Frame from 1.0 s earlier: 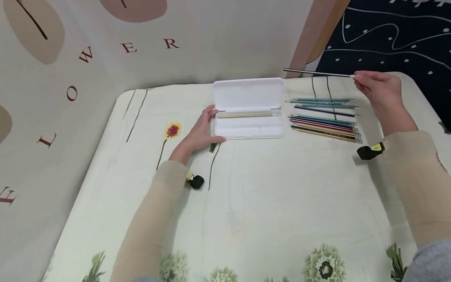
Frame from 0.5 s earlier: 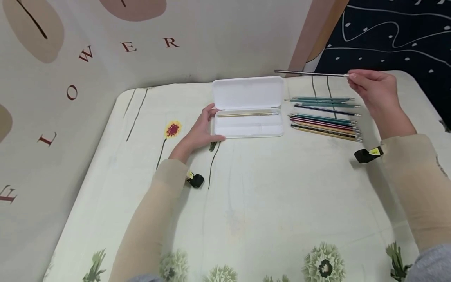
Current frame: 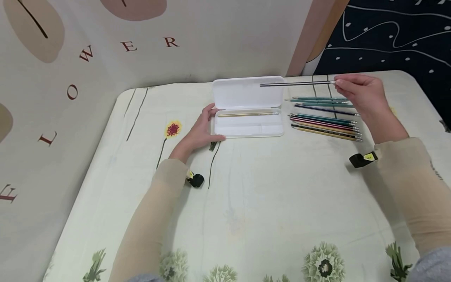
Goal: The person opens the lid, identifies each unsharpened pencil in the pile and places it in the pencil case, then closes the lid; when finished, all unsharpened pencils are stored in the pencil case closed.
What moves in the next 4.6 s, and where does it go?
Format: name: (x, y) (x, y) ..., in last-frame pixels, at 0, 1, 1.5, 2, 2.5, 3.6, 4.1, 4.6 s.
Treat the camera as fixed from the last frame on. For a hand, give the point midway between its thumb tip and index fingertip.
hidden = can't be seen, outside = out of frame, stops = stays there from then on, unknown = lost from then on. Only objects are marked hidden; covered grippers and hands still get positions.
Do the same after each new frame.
dark blue and white striped pencil: (299, 83) (270, 110) (263, 117) (264, 112) (256, 115) (249, 120) stops
right hand: (331, 77) (296, 97) (288, 101) (288, 98) (282, 104) (279, 106) (294, 100) (325, 94)

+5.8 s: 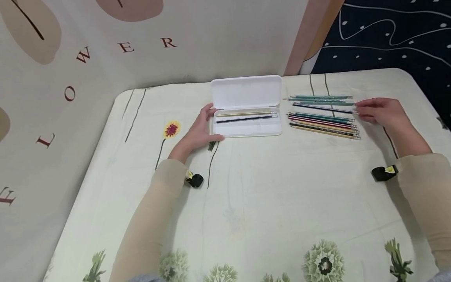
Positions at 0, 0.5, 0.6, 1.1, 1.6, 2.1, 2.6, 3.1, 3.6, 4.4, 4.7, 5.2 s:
navy and white striped pencil: (325, 109) (324, 109) (325, 109) (325, 110) (326, 105) (328, 101) (322, 98) (311, 98) (297, 100) (271, 109) (263, 111) (252, 115)
right hand: (351, 105) (348, 112) (348, 113) (353, 111) (358, 100) (361, 92) (358, 88) (345, 86) (327, 87) (296, 95) (288, 98) (277, 105)

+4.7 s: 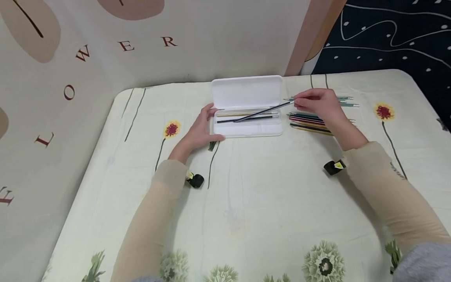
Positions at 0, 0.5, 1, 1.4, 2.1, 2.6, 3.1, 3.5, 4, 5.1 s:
navy and white striped pencil: (264, 111) (252, 115) (248, 117) stops
red and white striped pencil: (311, 122) (311, 122) (311, 122) (311, 122) (311, 122) (311, 122) (311, 122) (311, 122) (311, 122) (327, 124)
right hand: (289, 99) (278, 105) (274, 109) (279, 107) (294, 105) (308, 106) (320, 109) (330, 110) (341, 116) (344, 127)

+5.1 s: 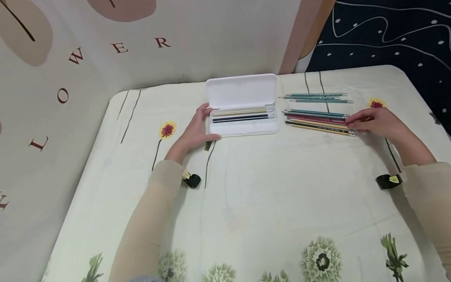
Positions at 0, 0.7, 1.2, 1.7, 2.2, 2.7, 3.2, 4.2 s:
red and white striped pencil: (319, 121) (319, 121) (319, 117) (326, 111) (323, 104) (312, 102) (294, 102) (261, 108)
right hand: (339, 124) (342, 124) (343, 115) (357, 98) (357, 92) (345, 90) (323, 89) (285, 95)

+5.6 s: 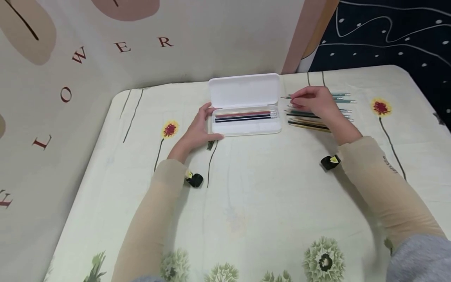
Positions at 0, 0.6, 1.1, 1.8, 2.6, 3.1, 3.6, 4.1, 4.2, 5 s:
dark green pencil: (306, 115) (306, 115) (306, 115) (306, 115) (322, 118) (324, 113) (325, 107) (316, 101) (313, 101) (289, 101)
right hand: (286, 98) (311, 98) (333, 103) (341, 117) (346, 119) (351, 108) (357, 97) (349, 91) (345, 90) (318, 87)

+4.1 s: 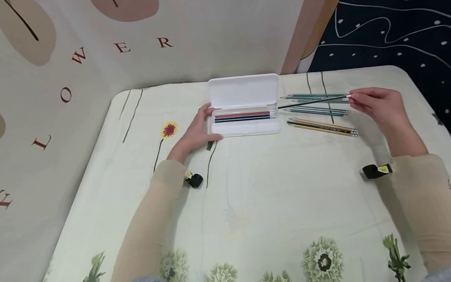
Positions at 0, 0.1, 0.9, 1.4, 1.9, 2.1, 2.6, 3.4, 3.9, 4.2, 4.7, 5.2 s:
dark green pencil: (314, 102) (312, 101) (289, 101) (276, 102) (266, 103) (263, 104) (254, 109) (246, 114) stops
right hand: (347, 91) (344, 91) (317, 87) (302, 88) (292, 91) (289, 91) (280, 97) (271, 104) (278, 103) (287, 102) (304, 104) (319, 106)

